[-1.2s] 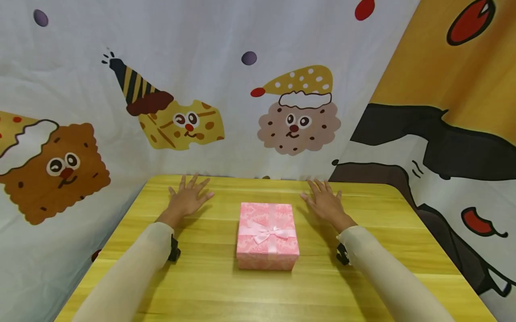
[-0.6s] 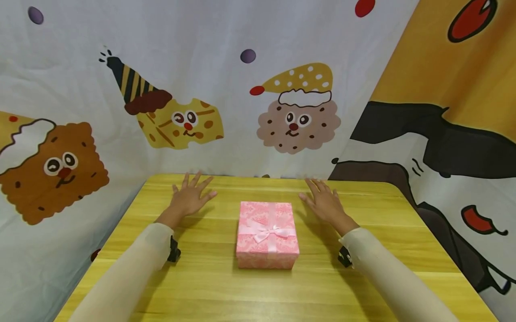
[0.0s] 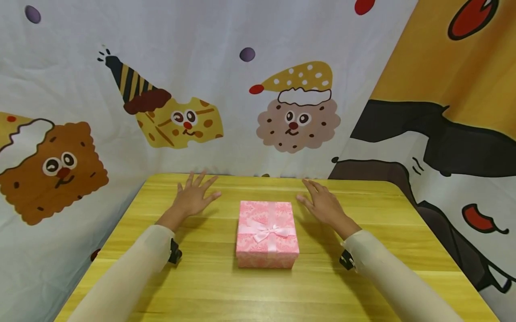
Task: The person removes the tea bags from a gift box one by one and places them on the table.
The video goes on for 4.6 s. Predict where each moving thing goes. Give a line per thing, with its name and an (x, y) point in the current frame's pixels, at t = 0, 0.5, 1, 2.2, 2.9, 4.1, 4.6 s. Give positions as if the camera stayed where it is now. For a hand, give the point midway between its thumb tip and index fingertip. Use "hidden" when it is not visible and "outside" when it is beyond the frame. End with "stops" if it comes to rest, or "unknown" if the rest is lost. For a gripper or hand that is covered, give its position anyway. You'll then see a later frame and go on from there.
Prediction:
left hand: (219, 184) (222, 188) (227, 190) (238, 199) (247, 205) (251, 211) (247, 212)
right hand: (302, 188) (299, 190) (297, 192) (292, 198) (287, 203) (283, 210) (286, 211)

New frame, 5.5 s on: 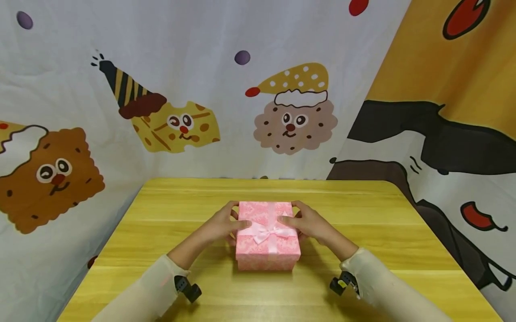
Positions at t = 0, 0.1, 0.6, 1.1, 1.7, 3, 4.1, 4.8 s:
pink gift box lid with bow: (267, 229) (267, 228) (266, 221) (259, 219) (232, 218) (191, 221) (183, 231) (181, 235)
left hand: (248, 213) (248, 212) (246, 205) (238, 203) (212, 200) (173, 206) (166, 220) (166, 224)
right hand: (285, 211) (285, 211) (285, 203) (278, 202) (254, 200) (220, 208) (206, 219) (202, 227)

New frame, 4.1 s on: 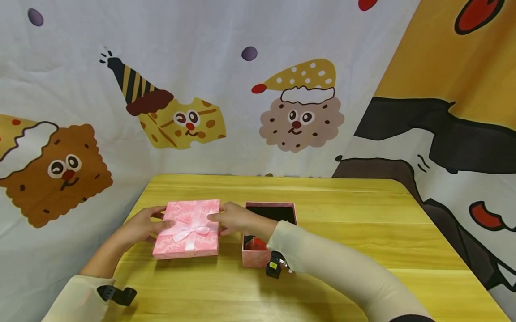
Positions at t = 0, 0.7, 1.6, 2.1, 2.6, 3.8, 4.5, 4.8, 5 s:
left hand: (172, 216) (172, 221) (173, 225) (177, 226) (177, 229) (172, 221) (182, 215) (186, 214) (190, 213)
right hand: (212, 215) (208, 223) (208, 222) (208, 222) (209, 222) (209, 215) (211, 213) (216, 210) (221, 208)

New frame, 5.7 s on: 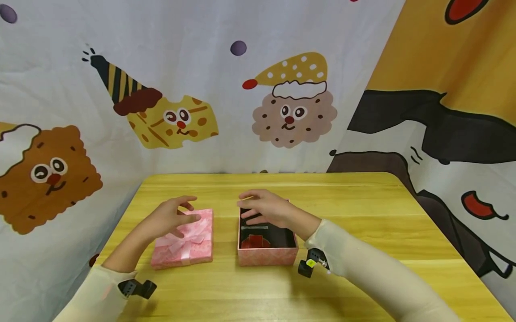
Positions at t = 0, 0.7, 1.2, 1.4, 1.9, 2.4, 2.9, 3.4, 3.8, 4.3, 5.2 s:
left hand: (201, 209) (210, 207) (221, 205) (227, 206) (238, 208) (246, 208) stops
right hand: (239, 200) (257, 200) (265, 199) (267, 200) (272, 203) (275, 205) (275, 205) (275, 207) (269, 210) (255, 218) (256, 227)

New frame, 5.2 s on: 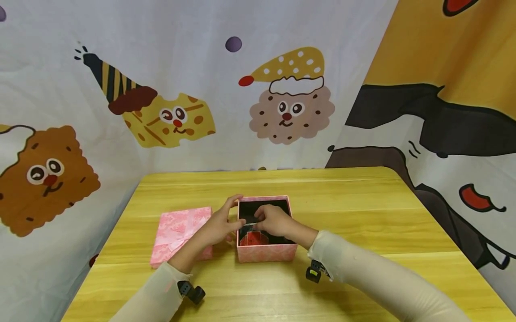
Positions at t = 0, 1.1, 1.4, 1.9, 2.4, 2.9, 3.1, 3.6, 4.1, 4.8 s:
red and black tea bag: (254, 235) (252, 234) (253, 232) (254, 231) (255, 230) (261, 222) (266, 219) (282, 208) (301, 196) (312, 197)
right hand: (254, 225) (254, 237) (253, 233) (254, 229) (252, 225) (260, 215) (266, 212) (286, 198) (307, 187) (322, 187)

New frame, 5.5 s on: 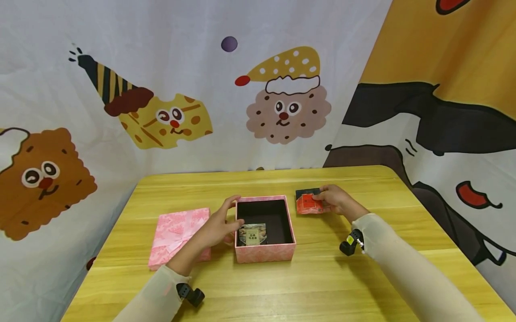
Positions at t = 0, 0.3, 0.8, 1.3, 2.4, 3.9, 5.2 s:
right hand: (318, 193) (319, 194) (315, 195) (321, 192) (311, 189) (289, 192) (256, 207)

